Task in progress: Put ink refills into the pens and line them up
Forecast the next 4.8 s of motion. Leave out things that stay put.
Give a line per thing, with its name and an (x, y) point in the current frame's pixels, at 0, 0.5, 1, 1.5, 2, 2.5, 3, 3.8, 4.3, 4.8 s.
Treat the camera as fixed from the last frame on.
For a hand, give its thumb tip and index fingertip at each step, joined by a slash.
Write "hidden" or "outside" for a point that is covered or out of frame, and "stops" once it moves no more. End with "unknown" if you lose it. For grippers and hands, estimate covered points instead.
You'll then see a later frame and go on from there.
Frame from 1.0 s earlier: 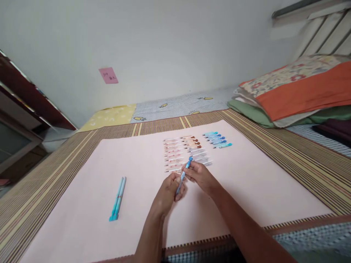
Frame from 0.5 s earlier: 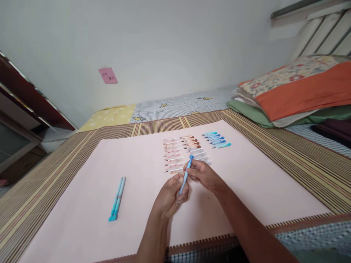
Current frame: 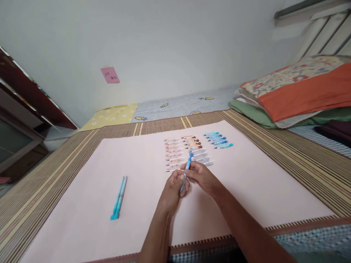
blue pen with a shaped topper: (186, 173) (186, 170) (186, 169) (187, 170) (187, 174) (186, 171) (187, 168) (179, 167) (177, 168) (170, 171)
left hand: (185, 173)/(187, 176) (185, 172)/(183, 170) (186, 173)/(181, 166) (186, 174)/(179, 164) (185, 176)/(189, 184) (189, 180)/(185, 185) (186, 175)/(181, 178) (174, 169)/(171, 173) (170, 169)/(170, 172) (162, 167)/(162, 171)
right hand: (183, 171)/(184, 170) (183, 173)/(182, 174) (183, 171)/(183, 174) (182, 171)/(183, 175) (186, 168)/(184, 171) (184, 169)/(186, 173) (184, 166)/(187, 169) (194, 158)/(186, 161) (194, 158)/(183, 163) (185, 169)/(177, 169)

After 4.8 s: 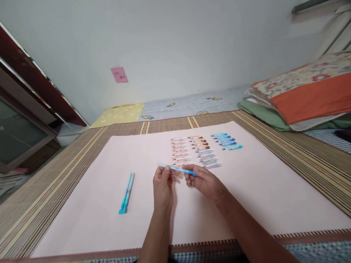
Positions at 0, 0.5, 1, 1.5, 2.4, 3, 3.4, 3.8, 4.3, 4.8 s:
blue pen with a shaped topper: (178, 169) (173, 181) (178, 183) (185, 187) (189, 187) stops
left hand: (170, 165)/(170, 169) (171, 167)/(170, 174) (179, 169)/(182, 171) (190, 173)/(192, 176) (201, 178)/(198, 182) (201, 179)/(196, 184) (200, 177)/(195, 185) stops
right hand: (193, 168)/(184, 168) (172, 183)/(177, 189) (223, 175)/(225, 178) (223, 198)/(221, 200) (204, 181)/(207, 184) (201, 182)/(201, 185) (200, 181)/(199, 181) stops

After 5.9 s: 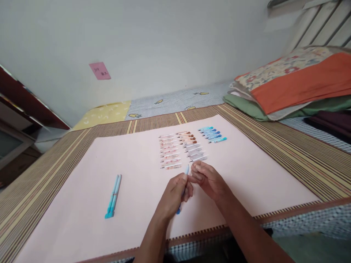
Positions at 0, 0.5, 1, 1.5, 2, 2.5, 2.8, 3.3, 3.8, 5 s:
blue pen with a shaped topper: (183, 189) (186, 187) (186, 189) (186, 188) (187, 189) (186, 191) (187, 192) (187, 192) (186, 191) (186, 181)

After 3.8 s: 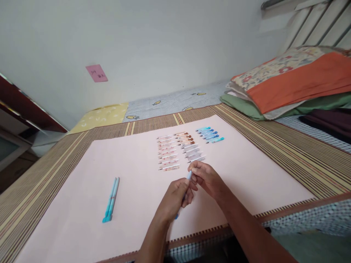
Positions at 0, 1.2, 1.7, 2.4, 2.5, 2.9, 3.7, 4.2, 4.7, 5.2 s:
blue pen with a shaped topper: (184, 192) (184, 183) (183, 182) (184, 183) (184, 183) (183, 183) (183, 182) (183, 183) stops
left hand: (189, 177)/(195, 191) (188, 179)/(191, 188) (187, 179)/(189, 186) (189, 178)/(191, 187) (188, 178)/(190, 187) (188, 178)/(190, 187) (188, 177)/(193, 185) stops

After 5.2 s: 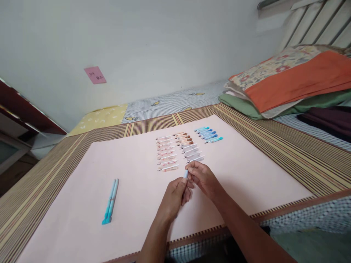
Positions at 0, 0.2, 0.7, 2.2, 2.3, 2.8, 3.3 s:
blue pen with a shaped topper: (183, 186) (183, 186) (181, 184) (182, 184) (181, 184) (179, 183) (166, 182)
left hand: (186, 177)/(192, 188) (187, 176)/(191, 188) (186, 178)/(188, 190) (187, 179)/(188, 190) (187, 179)/(189, 190) (184, 176)/(188, 188) (174, 176)/(175, 181)
right hand: (188, 168)/(188, 170) (188, 168)/(188, 171) (186, 167)/(188, 173) (189, 171)/(192, 175) (189, 169)/(192, 175) (188, 168)/(188, 172) (194, 164)/(198, 170)

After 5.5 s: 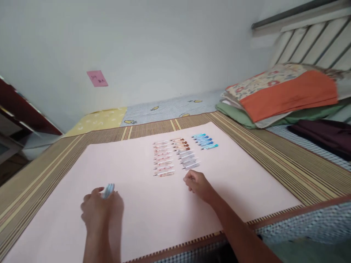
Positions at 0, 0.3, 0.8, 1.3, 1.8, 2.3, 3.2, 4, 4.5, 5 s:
turquoise pen kit: (211, 147) (211, 147) (209, 147) (211, 150) (212, 151) (214, 153) (216, 157) (217, 155) (175, 184) (180, 186)
right hand: (185, 180)/(187, 183) (191, 175)/(191, 178) (215, 147)/(209, 144) (219, 151)/(213, 148) (217, 153)/(209, 148) (213, 155)/(211, 154) (215, 157)/(215, 157) (219, 159)/(217, 157) (178, 187)/(172, 184) (187, 188)/(186, 183)

